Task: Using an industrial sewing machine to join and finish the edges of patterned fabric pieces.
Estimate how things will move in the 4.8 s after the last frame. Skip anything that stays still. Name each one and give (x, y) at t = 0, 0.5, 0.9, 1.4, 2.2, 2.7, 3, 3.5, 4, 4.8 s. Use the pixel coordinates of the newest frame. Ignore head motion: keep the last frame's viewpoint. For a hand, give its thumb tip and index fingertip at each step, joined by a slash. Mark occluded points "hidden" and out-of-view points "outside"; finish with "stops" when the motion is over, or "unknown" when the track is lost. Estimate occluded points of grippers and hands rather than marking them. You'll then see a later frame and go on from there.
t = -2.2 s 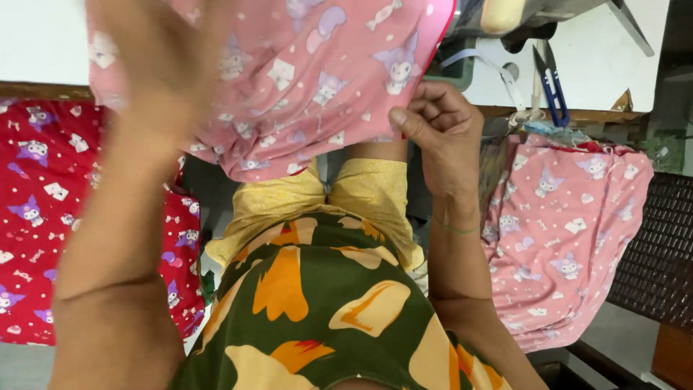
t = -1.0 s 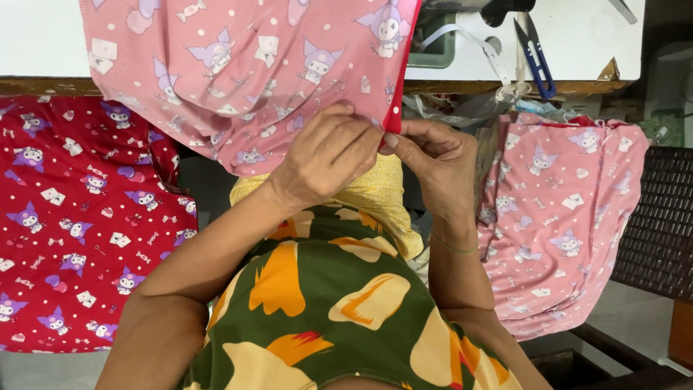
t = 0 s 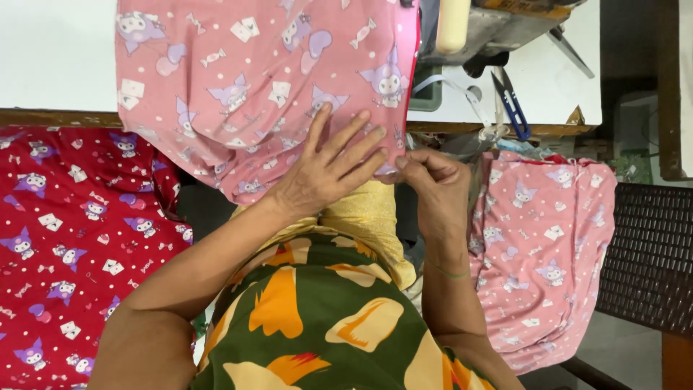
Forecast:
pink and red cartoon-print garment: (269, 87) (268, 51) (263, 28) (253, 21) (233, 29) (237, 66) (238, 101) hidden hidden (149, 172)
blue thread snips: (510, 106) (510, 106) (510, 106) (510, 106) (514, 88) (424, 107) (371, 35) (430, 123) (523, 92) (518, 114)
left hand: (377, 168)/(386, 154) (368, 152)/(382, 143) (377, 90)/(390, 83) (362, 46)/(384, 12) (333, 23)/outside (305, 3)/outside (312, 9)/(288, 20) unknown
right hand: (396, 159)/(394, 157) (395, 143)/(393, 143) (409, 83)/(405, 88) (424, 17)/(420, 48) (509, 92)/(524, 90) (409, 110)/(429, 90) (366, 47)/(378, 28) (413, 108)/(435, 97) (519, 104)/(527, 91) (212, 146)/(207, 147)

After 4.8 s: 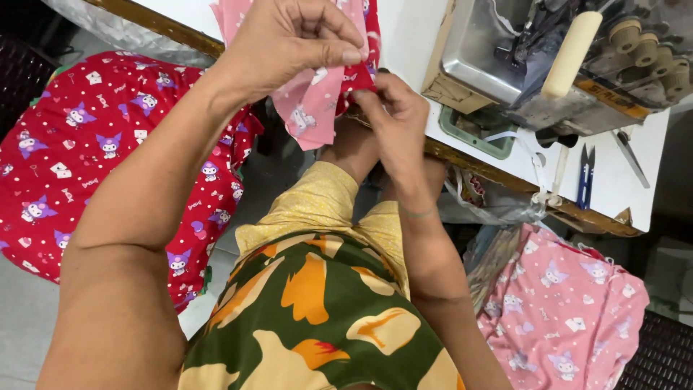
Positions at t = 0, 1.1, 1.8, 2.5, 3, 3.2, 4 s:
pink and red cartoon-print garment: (316, 87) (399, 204) (357, 183) (408, 157) (420, 170) (421, 165) (418, 162)
left hand: (359, 55)/(359, 45) (383, 127)/(393, 118) (362, 137)/(403, 143) (372, 132)/(468, 100) (424, 122)/(441, 132) (423, 116)/(462, 123) (452, 125)/(451, 124)
right hand: (359, 91)/(358, 89) (504, 197)/(502, 182) (413, 93)/(402, 92) (463, 100)/(455, 88) (472, 89)/(466, 91) (474, 89)/(458, 112) (464, 97)/(455, 121)

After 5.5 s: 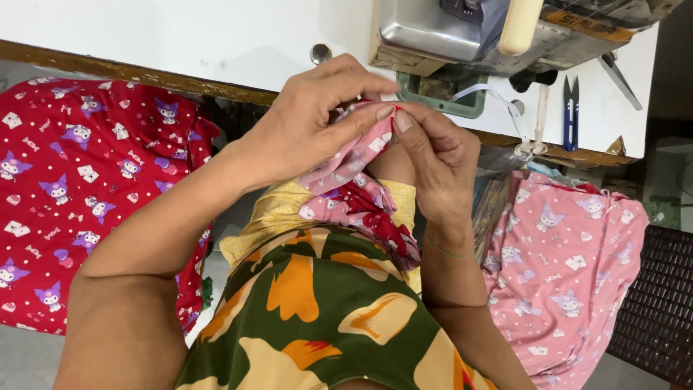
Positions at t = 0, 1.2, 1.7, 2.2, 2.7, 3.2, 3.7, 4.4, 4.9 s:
pink and red cartoon-print garment: (352, 184) (381, 202) (395, 152) (398, 139) (407, 116) (406, 127) (394, 126) (399, 112) (408, 91)
left hand: (379, 110)/(396, 87) (493, 93)/(503, 80) (459, 17)/(458, 5) outside/(462, 2) outside outside (492, 34)/(497, 14) (488, 9)/outside outside
right hand: (400, 123)/(395, 102) (388, 147)/(402, 150) (426, 156)/(423, 161) (436, 145)/(451, 150) (445, 119)/(458, 117) (457, 106)/(465, 104) (452, 110)/(464, 103) (468, 85)/(481, 80) (466, 75)/(480, 72)

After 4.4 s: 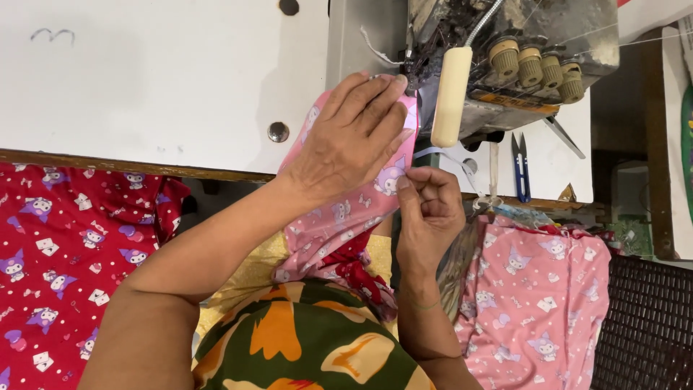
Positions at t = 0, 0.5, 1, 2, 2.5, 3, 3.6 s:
pink and red cartoon-print garment: (341, 211) (349, 191) (337, 208) (337, 227) (343, 270) (345, 253) (341, 226)
left hand: (409, 128)/(402, 107) (392, 112)/(394, 107) unknown
right hand: (406, 180)/(417, 175) (402, 174)/(413, 172) (384, 184)/(393, 175) (354, 280)/(357, 273) (365, 319)/(367, 305) (367, 311)/(366, 301) (376, 311)/(376, 304)

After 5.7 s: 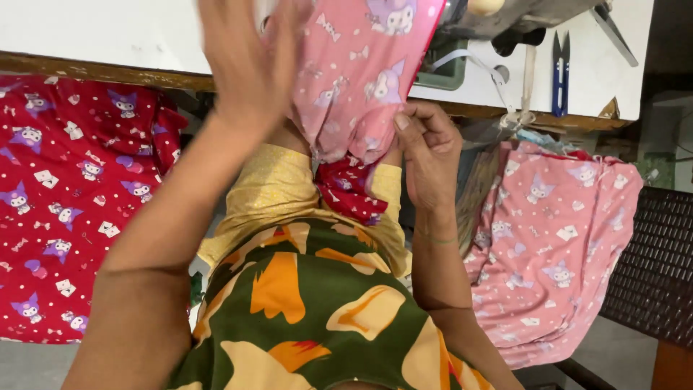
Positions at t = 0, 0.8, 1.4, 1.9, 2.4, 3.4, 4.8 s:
pink and red cartoon-print garment: (352, 87) (348, 101) (347, 103) (346, 95) (349, 86) (355, 90) (367, 81)
left hand: (288, 2)/outside (346, 147)/(347, 140) (340, 171)/(332, 160) (371, 195)/(377, 194) (396, 205)/(401, 201) (280, 132)/(281, 126) (303, 94)/(294, 82)
right hand: (400, 116)/(402, 109) (373, 154)/(390, 148) (396, 164)/(407, 161) (404, 160)/(408, 153) (392, 162)/(414, 150) (430, 149)/(437, 141) (435, 106)/(438, 109)

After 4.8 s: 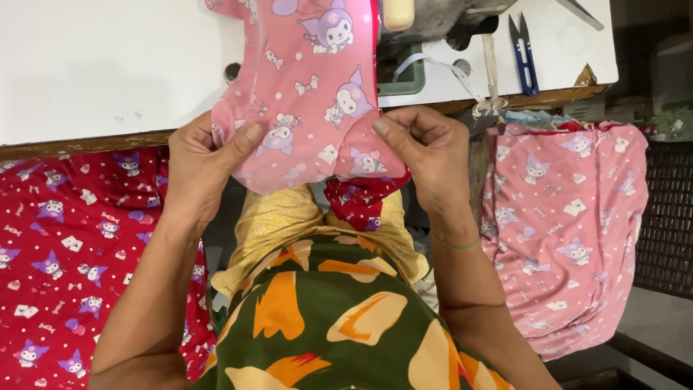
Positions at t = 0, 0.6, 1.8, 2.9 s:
pink and red cartoon-print garment: (312, 108) (305, 101) (296, 99) (298, 75)
left hand: (260, 131)/(251, 121) (260, 119)/(245, 115) (270, 111)/(238, 100) (289, 131)/(261, 78)
right hand: (374, 119)/(380, 121) (360, 114)/(361, 118) (356, 124)/(363, 127) (371, 123)/(371, 123)

